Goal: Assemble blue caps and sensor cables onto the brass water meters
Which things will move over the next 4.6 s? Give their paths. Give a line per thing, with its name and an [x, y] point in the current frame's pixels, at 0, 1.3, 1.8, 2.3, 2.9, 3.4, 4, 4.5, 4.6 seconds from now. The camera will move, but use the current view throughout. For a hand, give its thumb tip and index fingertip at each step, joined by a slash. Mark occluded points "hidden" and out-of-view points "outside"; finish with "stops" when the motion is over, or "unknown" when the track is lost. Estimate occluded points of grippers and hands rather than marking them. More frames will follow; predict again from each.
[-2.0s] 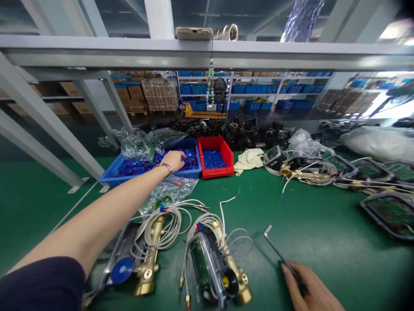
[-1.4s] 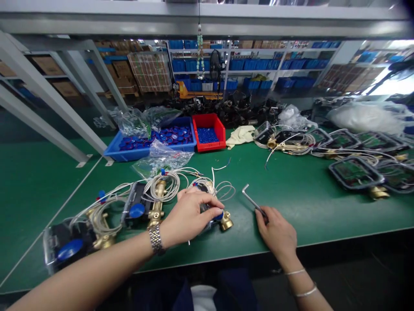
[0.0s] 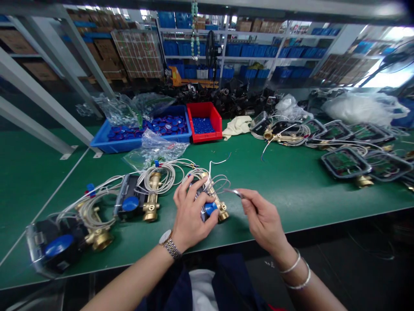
L-shaped metal hex key: [242, 196] [236, 213] [243, 227] [167, 191] [246, 234] [240, 215] [236, 199] [229, 209] [227, 205]
right hand: [244, 202]/[235, 192] [223, 210]/[212, 201] [268, 262]/[255, 243] [151, 191]/[153, 185] [264, 262]/[258, 250] [126, 190]/[136, 184] [249, 190]/[239, 188] [227, 213]/[234, 218] [225, 209]/[233, 215]

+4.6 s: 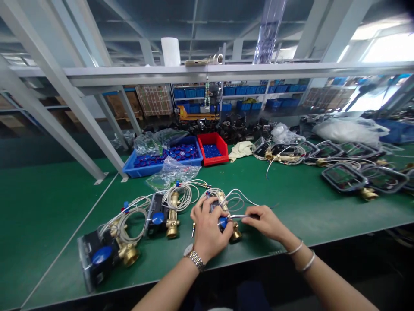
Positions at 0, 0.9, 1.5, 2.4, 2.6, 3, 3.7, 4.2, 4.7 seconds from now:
L-shaped metal hex key: [242, 216] [262, 200] [282, 214] [287, 217] [289, 218] stops
small blue plug: hidden hidden hidden [221, 151] [223, 190] [223, 212] [231, 216] stops
left hand: [230, 221]/[227, 218] [229, 215]/[226, 206] [217, 155]/[215, 153] [222, 153]/[220, 153] [221, 191]/[219, 190] [221, 214]/[222, 213] [230, 217]/[231, 219] [228, 216]/[228, 215] [228, 214]/[228, 215]
right hand: [240, 219]/[249, 226] [264, 199]/[272, 212] [282, 213]/[290, 225] [283, 214]/[290, 224] stops

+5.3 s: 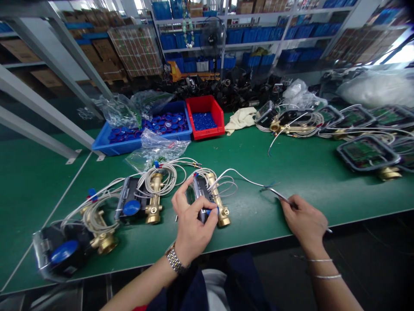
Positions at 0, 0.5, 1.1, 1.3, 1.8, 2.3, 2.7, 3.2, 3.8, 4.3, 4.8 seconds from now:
L-shaped metal hex key: [290, 203] [287, 201] [234, 210] [250, 196] [257, 160] [250, 164] [219, 205] [213, 219] [214, 223] [226, 207] [235, 212]
left hand: [213, 207]/[214, 208] [212, 207]/[217, 196] [210, 209]/[215, 196] [211, 209]/[213, 193] [211, 209]/[212, 194] [210, 209]/[211, 194] [215, 216]/[210, 194] [215, 217]/[210, 196] [216, 218]/[211, 197] [210, 208]/[211, 197] [211, 209]/[211, 196]
right hand: [283, 200]/[289, 207] [280, 200]/[286, 204] [242, 219]/[231, 206] [248, 207]/[243, 199] [254, 164]/[253, 165] [248, 169]/[248, 169] [221, 209]/[216, 209] [221, 217]/[211, 211] [223, 218]/[211, 213] [224, 214]/[214, 212] [238, 222]/[228, 204]

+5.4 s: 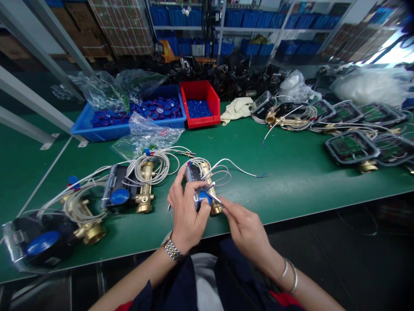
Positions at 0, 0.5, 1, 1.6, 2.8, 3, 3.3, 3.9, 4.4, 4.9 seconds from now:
L-shaped metal hex key: [221, 203] [220, 202] [218, 205] [242, 165] hidden hidden hidden hidden hidden hidden
round blue cap: [204, 199] [205, 199] [203, 199] [200, 204] [189, 209] stops
brass water meter with clear cover and cables: [201, 186] [201, 185] [199, 186] [195, 193] [160, 215] stops
brass water meter with blue cap and cables: [53, 235] [53, 235] [53, 235] [53, 235] [36, 240] [48, 234] [55, 234] [67, 234] stops
thin sealing wire: hidden hidden hidden hidden hidden hidden [145, 154] outside outside outside
left hand: [204, 198]/[205, 185] [204, 199]/[205, 185] [207, 206]/[204, 186] [196, 221]/[196, 190] [36, 247]/[3, 237] [44, 243]/[20, 225] [43, 248]/[37, 222] outside outside/[3, 236] outside
right hand: [232, 211]/[222, 195] [231, 211]/[222, 195] [229, 211]/[222, 208] [247, 168]/[246, 168] [128, 170]/[147, 173] [147, 155]/[148, 155] [152, 158]/[151, 157] outside outside [12, 185]/[22, 186]

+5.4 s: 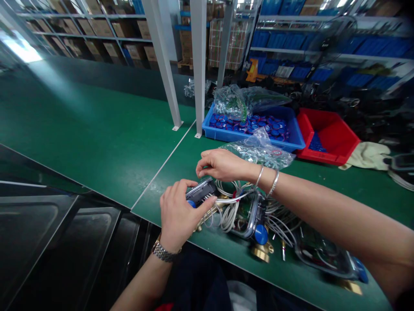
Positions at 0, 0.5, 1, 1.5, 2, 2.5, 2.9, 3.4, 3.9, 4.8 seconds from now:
thin sealing wire: [196, 180] [191, 183] [199, 179] [206, 188] [209, 199] [212, 207] [206, 192] [209, 195] stops
small clear and green seal: hidden hidden hidden hidden [233, 165] [222, 179] [219, 181] [215, 186] stops
left hand: [212, 197]/[196, 188] [206, 197]/[186, 180] [204, 191]/[208, 192] [202, 194]/[204, 197] [204, 197]/[206, 201] [207, 206]/[209, 207] [204, 197]/[202, 192] [205, 196]/[204, 200] stops
right hand: [201, 175]/[199, 177] [195, 179]/[194, 181] [201, 177]/[191, 173] [219, 180]/[214, 178] [232, 173]/[233, 173] [218, 182]/[215, 177] [219, 185]/[215, 176] [218, 184]/[208, 180] [217, 185]/[207, 181] [217, 189]/[209, 181]

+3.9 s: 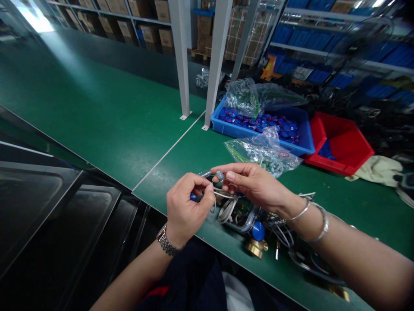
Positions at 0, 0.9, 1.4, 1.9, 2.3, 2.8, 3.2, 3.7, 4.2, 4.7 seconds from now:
small clear and green seal: [220, 176] [220, 177] [220, 176] [217, 183] [214, 183] [213, 181] [210, 176] [207, 172] hidden hidden
left hand: [209, 186]/[209, 190] [210, 186]/[211, 188] [211, 186]/[211, 188] [214, 187]/[217, 170] [212, 188]/[217, 181] [207, 184]/[213, 179] [204, 179]/[210, 176] [202, 175]/[207, 171] stops
right hand: [223, 175]/[213, 171] [222, 180]/[214, 171] [222, 180]/[215, 172] [218, 189]/[216, 183] [219, 188]/[218, 187] [217, 178]/[219, 191] [212, 171]/[214, 179] [209, 171]/[212, 178] [206, 174]/[207, 175] [208, 172]/[212, 178]

